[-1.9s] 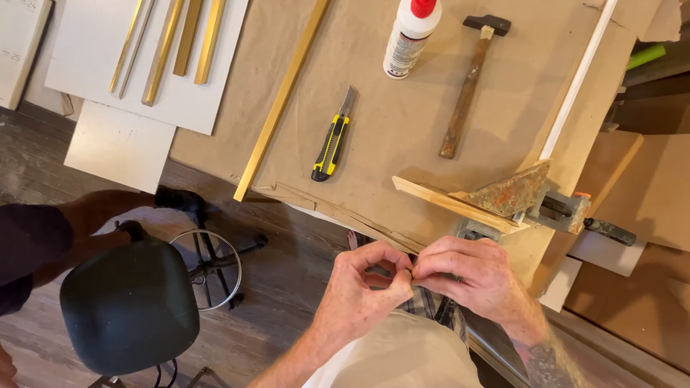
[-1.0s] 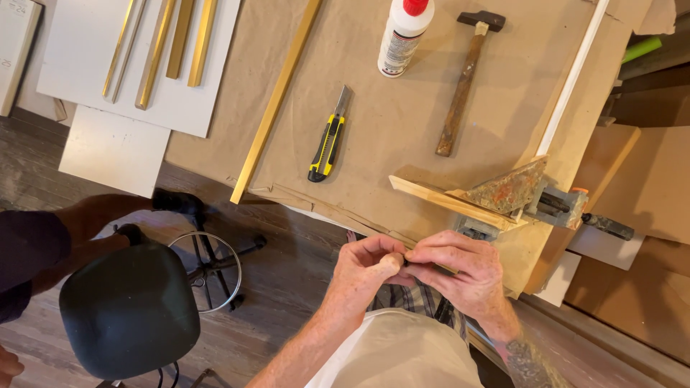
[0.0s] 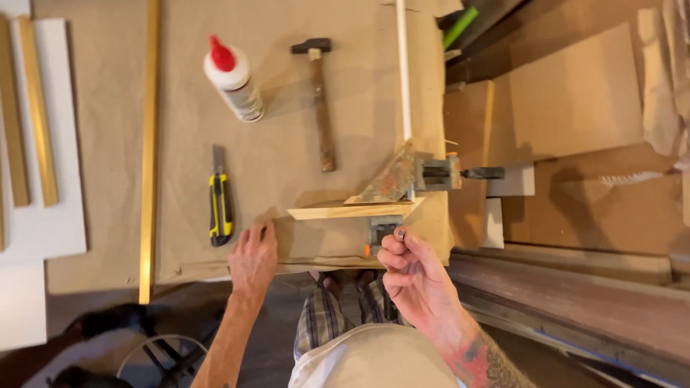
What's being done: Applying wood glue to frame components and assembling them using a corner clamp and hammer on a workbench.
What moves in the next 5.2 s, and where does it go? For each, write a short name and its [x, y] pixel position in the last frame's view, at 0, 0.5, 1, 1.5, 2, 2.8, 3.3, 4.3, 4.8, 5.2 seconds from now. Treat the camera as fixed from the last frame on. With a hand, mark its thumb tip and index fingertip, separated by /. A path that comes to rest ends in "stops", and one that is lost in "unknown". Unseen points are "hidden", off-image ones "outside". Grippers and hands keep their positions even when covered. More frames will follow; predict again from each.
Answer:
wooden-handled hammer: [321, 102] [321, 102] [321, 102] [321, 102] [321, 102] [321, 102] [343, 83] [488, 195] [480, 206] [477, 218]
small metal V-nail: [400, 236] [483, 270] [511, 290] [492, 281] [475, 274] hidden hidden [410, 196] [410, 197] hidden
left hand: [264, 236]/[268, 224] [487, 280]/[488, 276] [527, 288]/[532, 298] [492, 291]/[494, 292] [391, 294]/[394, 297] [311, 283]/[311, 286] [390, 232]/[393, 236] [406, 209]/[413, 205] stops
right hand: [408, 237]/[401, 236] [476, 268]/[486, 294] [493, 284]/[491, 308] [489, 297]/[486, 304] [477, 277]/[479, 280] [324, 217]/[326, 220] [339, 94]/[341, 95] [502, 223]/[493, 239] [496, 232]/[490, 248] [503, 246]/[491, 231]

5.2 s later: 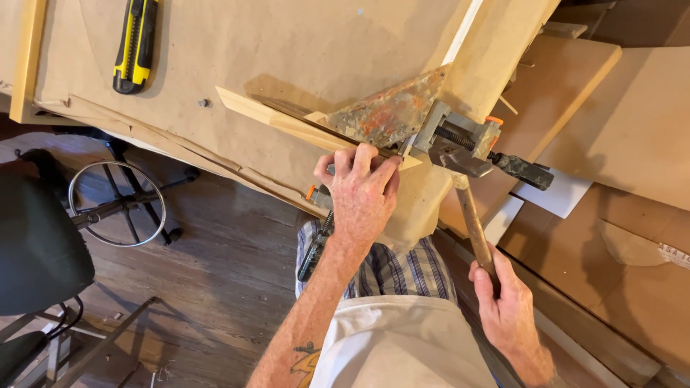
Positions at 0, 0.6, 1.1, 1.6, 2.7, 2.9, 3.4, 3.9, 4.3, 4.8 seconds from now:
wooden-handled hammer: [473, 222] [460, 225] [455, 226] [458, 223] [479, 232] [538, 274] [508, 305] [469, 251] [460, 241] [421, 223]
left hand: [385, 165]/[396, 167] [385, 164]/[394, 165] [387, 165]/[393, 166] [387, 159]/[388, 171] [394, 171]/[387, 157] [393, 180]/[380, 102] [389, 173]/[389, 96] [386, 172]/[397, 96] [386, 173]/[394, 98] [380, 175]/[394, 96]
right hand: [481, 271]/[480, 245] [472, 279]/[475, 249] [468, 281]/[471, 250] [468, 279]/[469, 250] [486, 295]/[484, 264] [514, 330]/[507, 322] [481, 379]/[472, 348] [449, 318]/[439, 310] [444, 303]/[434, 298] [422, 280]/[423, 282]

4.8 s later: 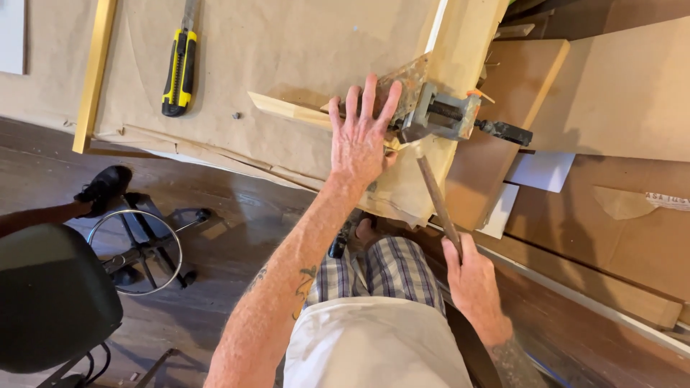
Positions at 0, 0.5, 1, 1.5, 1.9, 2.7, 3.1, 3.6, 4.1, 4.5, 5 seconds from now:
wooden-handled hammer: [434, 194] [480, 196] [446, 192] [487, 188] [485, 186] [493, 202] [509, 175] outside [358, 3] stops
black clamp screw handle: [508, 131] [508, 131] [508, 131] [508, 131] [508, 131] [508, 131] [508, 131] [508, 131] [508, 131] [495, 132] [492, 142]
black clamp screw handle: [340, 241] [340, 241] [340, 241] [340, 241] [340, 241] hidden hidden hidden [345, 230] stops
left hand: [392, 159]/[396, 84] [396, 156]/[398, 85] [395, 155]/[397, 84] [394, 154]/[398, 85] [394, 155]/[399, 84] [409, 175]/[405, 137] [408, 173]/[406, 132] [408, 179]/[407, 153] [365, 231]/[339, 219] [365, 227]/[351, 239] [353, 236]/[346, 246]
right hand: [445, 243]/[446, 248] [471, 258]/[461, 254] [451, 242]/[450, 243] [480, 247]/[473, 243] [483, 247]/[476, 252] [507, 253]/[498, 261] [534, 225]/[515, 230] [374, 13]/[381, 7] [336, 33]/[349, 11] [477, 146]/[490, 138] [478, 146]/[486, 131]

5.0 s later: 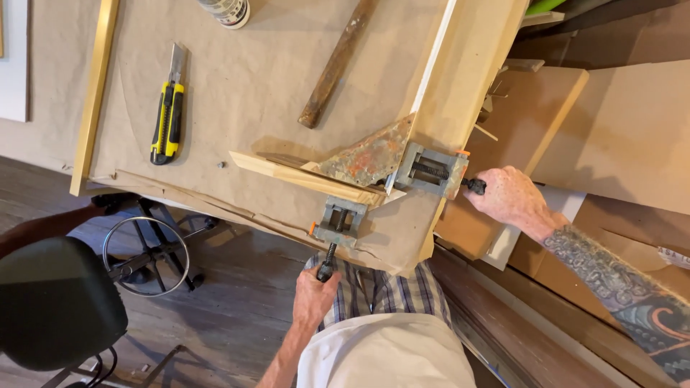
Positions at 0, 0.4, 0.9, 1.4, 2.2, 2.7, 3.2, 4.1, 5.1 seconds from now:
paint-spattered triangular block: [371, 156] [371, 156] [371, 156] [371, 156] [371, 156] [371, 156] [371, 156] [358, 100] [353, 114]
L-shaped gold frame section: [436, 52] [436, 52] [436, 52] [436, 52] [436, 52] [436, 52] [436, 52] [436, 52] [443, 28]
black clamp screw handle: [483, 189] [483, 192] [501, 194] [499, 193] [500, 193] [501, 193] [500, 192] [497, 192] [498, 202]
black clamp screw handle: [325, 272] [321, 266] [322, 286] [323, 289] [324, 289] [321, 294] stops
left hand: [335, 276]/[326, 288] [334, 275]/[325, 289] [345, 292]/[318, 276] [317, 281]/[339, 292] [330, 299]/[323, 291] [309, 274]/[306, 266] [350, 187]/[319, 156] [369, 132]/[343, 87] [371, 209]/[375, 191]
right hand: [467, 194]/[478, 176] [471, 200]/[485, 203] [514, 167]/[501, 217] [510, 189]/[499, 197] [513, 188]/[501, 198] [493, 213]/[513, 175] [513, 198]/[517, 181] [514, 197]/[514, 182] [426, 83]/[425, 80]

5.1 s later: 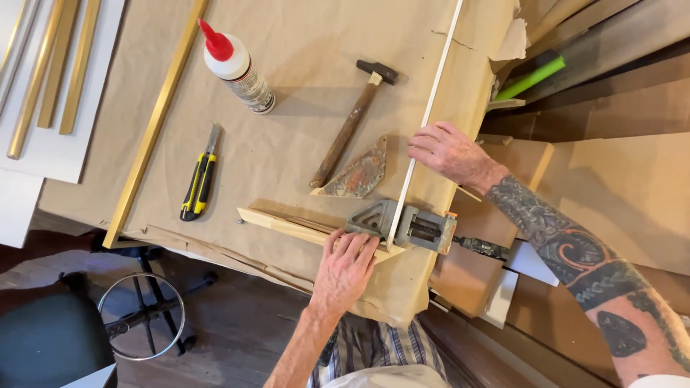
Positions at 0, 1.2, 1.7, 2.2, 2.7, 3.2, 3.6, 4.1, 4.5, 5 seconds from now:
L-shaped gold frame section: [427, 113] [464, 239] [478, 278] [487, 301] [483, 350] [479, 317] [485, 313] [482, 320] [483, 322] [496, 318]
left hand: [372, 259]/[376, 242] outside outside unknown
right hand: [416, 154]/[415, 152] [529, 248]/[478, 238] unknown

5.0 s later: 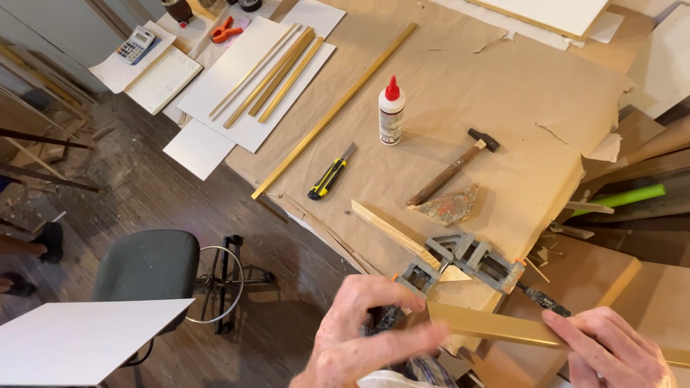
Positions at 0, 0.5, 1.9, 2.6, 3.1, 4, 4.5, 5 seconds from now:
L-shaped gold frame section: [550, 335] [547, 330] [544, 336] [533, 324] [524, 335] [504, 324] [316, 195] [299, 170]
left hand: outside/[446, 331] [310, 300]/[313, 351] [262, 280]/[298, 348] unknown
right hand: [590, 327]/[548, 314] [587, 332]/[544, 299] [599, 336]/[544, 307] [585, 325]/[533, 297] [574, 335]/[526, 309] [539, 334]/[499, 305] [314, 212]/[264, 212] [284, 186]/[269, 188]

